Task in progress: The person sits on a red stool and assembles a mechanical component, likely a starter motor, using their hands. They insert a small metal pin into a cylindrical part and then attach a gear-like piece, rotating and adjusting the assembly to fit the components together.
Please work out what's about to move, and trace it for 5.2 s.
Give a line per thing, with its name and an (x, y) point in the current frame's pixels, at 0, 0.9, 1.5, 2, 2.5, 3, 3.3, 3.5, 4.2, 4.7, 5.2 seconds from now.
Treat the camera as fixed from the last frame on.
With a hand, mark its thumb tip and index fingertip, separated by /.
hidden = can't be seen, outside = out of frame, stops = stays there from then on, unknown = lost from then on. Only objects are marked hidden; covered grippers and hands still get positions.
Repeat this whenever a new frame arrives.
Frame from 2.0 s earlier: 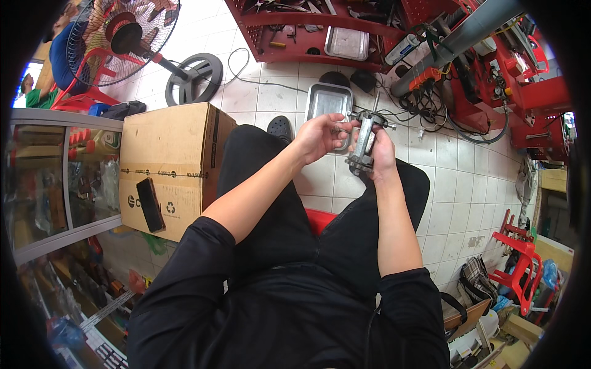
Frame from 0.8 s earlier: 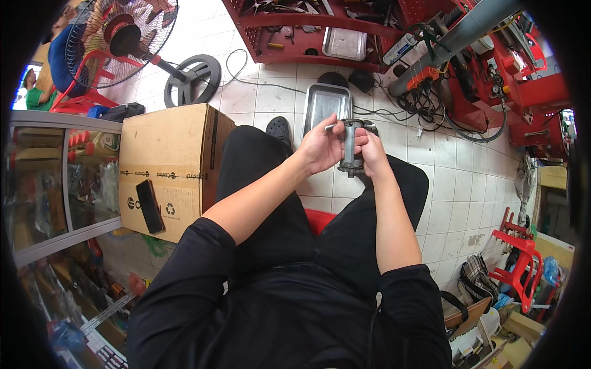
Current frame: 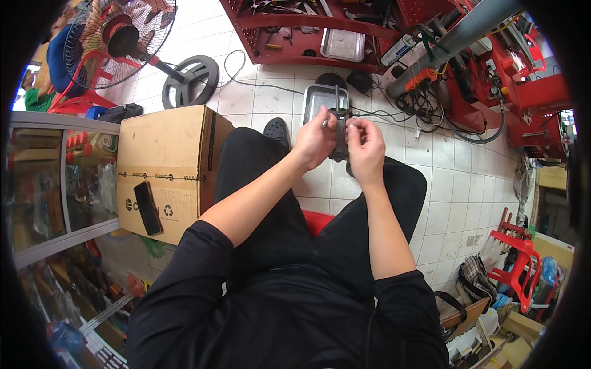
grey metal cylindrical assembly with gear and shaft: (340, 137) (331, 128) (347, 119) (328, 114) (333, 120) (338, 123) (339, 124) stops
left hand: (323, 108)/(331, 126) (313, 101)/(323, 116) (326, 117)/(334, 115) (333, 108)/(325, 107) (338, 119)/(326, 113) (342, 132)/(336, 118) (344, 134)/(339, 119) (339, 134)/(335, 121) (336, 136)/(332, 120) (340, 135)/(333, 123) (339, 136)/(332, 126)
right hand: (351, 127)/(352, 125) (329, 144)/(338, 134) (340, 132)/(341, 131) (362, 128)/(360, 114) (360, 119)/(356, 117) (353, 126)/(347, 122) (351, 132)/(346, 124) stops

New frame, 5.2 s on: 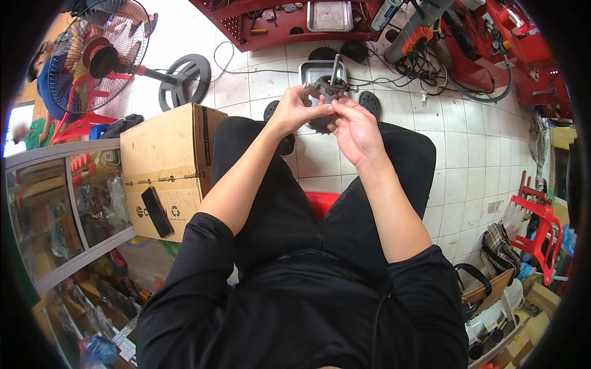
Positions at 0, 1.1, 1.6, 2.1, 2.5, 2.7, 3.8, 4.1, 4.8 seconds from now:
grey metal cylindrical assembly with gear and shaft: (327, 101) (341, 105) (347, 106) (346, 109) (344, 110) (343, 110) (344, 109) (358, 95) (381, 97)
left hand: (329, 109)/(322, 100) (314, 94)/(313, 87) (346, 101)/(348, 90) (345, 103)/(349, 90) (343, 105)/(348, 92) (343, 106)/(352, 94) (349, 104)/(345, 98) (293, 67)/(295, 68) (200, 104)/(203, 104)
right hand: (337, 101)/(331, 95) (352, 97)/(346, 95) (358, 96)/(353, 92) (354, 96)/(349, 94) (351, 97)/(347, 96) (352, 97)/(346, 96) (347, 102)/(342, 98) (368, 88)/(364, 86) (399, 91)/(390, 86)

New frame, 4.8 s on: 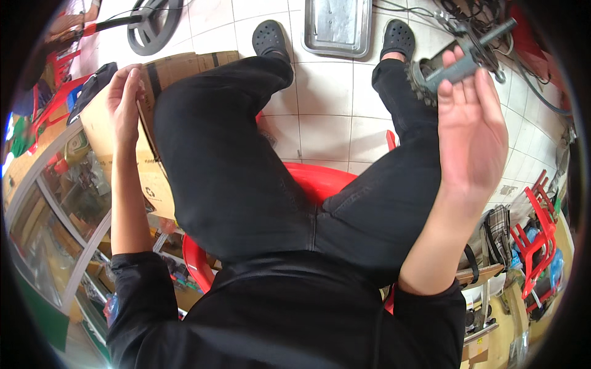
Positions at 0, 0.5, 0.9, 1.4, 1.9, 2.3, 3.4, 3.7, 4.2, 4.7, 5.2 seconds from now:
grey metal cylindrical assembly with gear and shaft: (451, 70) (413, 61) (412, 65) (410, 62) (410, 62) (411, 44) (386, 49) (387, 50) (385, 55) stops
small metal bolt: hidden (290, 119) (290, 119) (300, 110) (306, 104) hidden hidden hidden hidden hidden hidden
left hand: (135, 69)/(142, 64) (205, 39)/(206, 41) (296, 106)/(291, 110) (299, 150)/(296, 152) (319, 117)/(310, 120) (342, 54)/(344, 47) (337, 45)/(341, 42) (378, 81)/(358, 62) (385, 87)/(357, 83) (383, 93)/(360, 82) (382, 94)/(356, 83)
right hand: (487, 80)/(471, 58) (452, 72)/(432, 50) (446, 70)/(424, 54) (443, 63)/(427, 56) (439, 60)/(424, 57) (441, 46)/(426, 37) (409, 41)/(400, 31) (408, 43)/(397, 35) (403, 51)/(396, 40) (415, 56)/(405, 44) (421, 54)/(407, 43)

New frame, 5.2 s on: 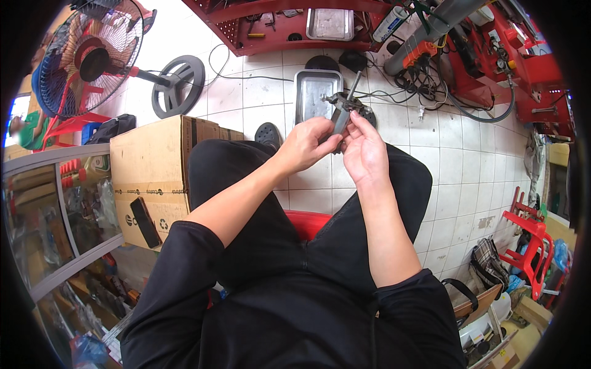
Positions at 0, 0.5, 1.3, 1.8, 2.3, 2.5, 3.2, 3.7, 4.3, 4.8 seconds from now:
right hand: (356, 115)/(350, 111) (345, 124)/(342, 117) (344, 123)/(342, 116) (347, 122)/(345, 114) (348, 120)/(345, 114) (349, 117)/(346, 114) (365, 111)/(351, 109) (360, 111)/(347, 108) (360, 121)/(353, 115) (359, 119)/(362, 114)

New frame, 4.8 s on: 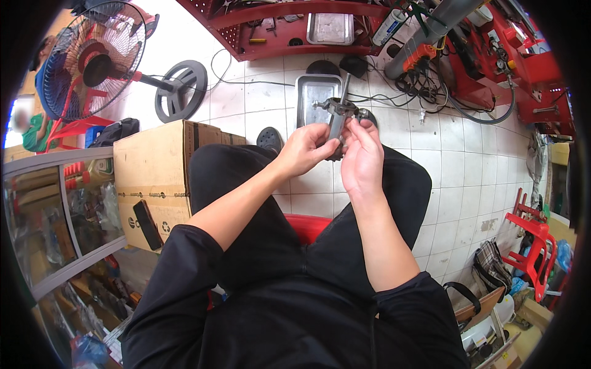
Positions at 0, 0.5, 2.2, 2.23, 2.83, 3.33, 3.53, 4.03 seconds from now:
left hand: (339, 143)/(318, 147) (339, 141)/(318, 147) (334, 140)/(321, 144) (334, 139)/(321, 143) (335, 135)/(331, 140) (321, 125)/(325, 126) (319, 118)/(326, 108) (329, 127)/(334, 119)
right hand: (357, 123)/(360, 118) (352, 121)/(356, 115) (356, 117)/(361, 111) (356, 116)/(360, 111) (350, 116)/(358, 117) (348, 118)/(358, 116) (349, 117)/(359, 116) (344, 119)/(355, 120)

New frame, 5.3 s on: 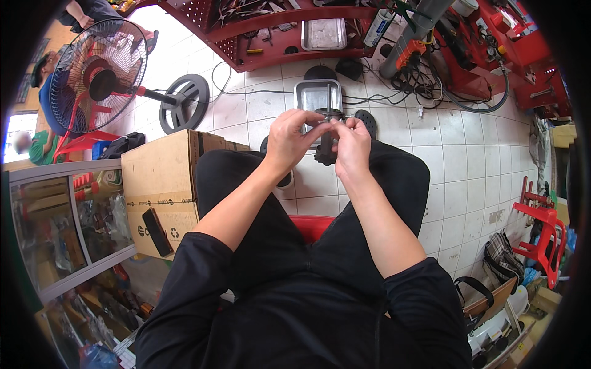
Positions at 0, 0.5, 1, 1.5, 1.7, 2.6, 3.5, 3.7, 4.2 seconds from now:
left hand: (325, 127)/(319, 118) (326, 128)/(331, 120) (327, 132)/(331, 116) (328, 132)/(333, 117) (328, 129)/(330, 108) (323, 132)/(324, 110) (323, 129)/(326, 115) (326, 132)/(330, 117) (312, 140)/(308, 130)

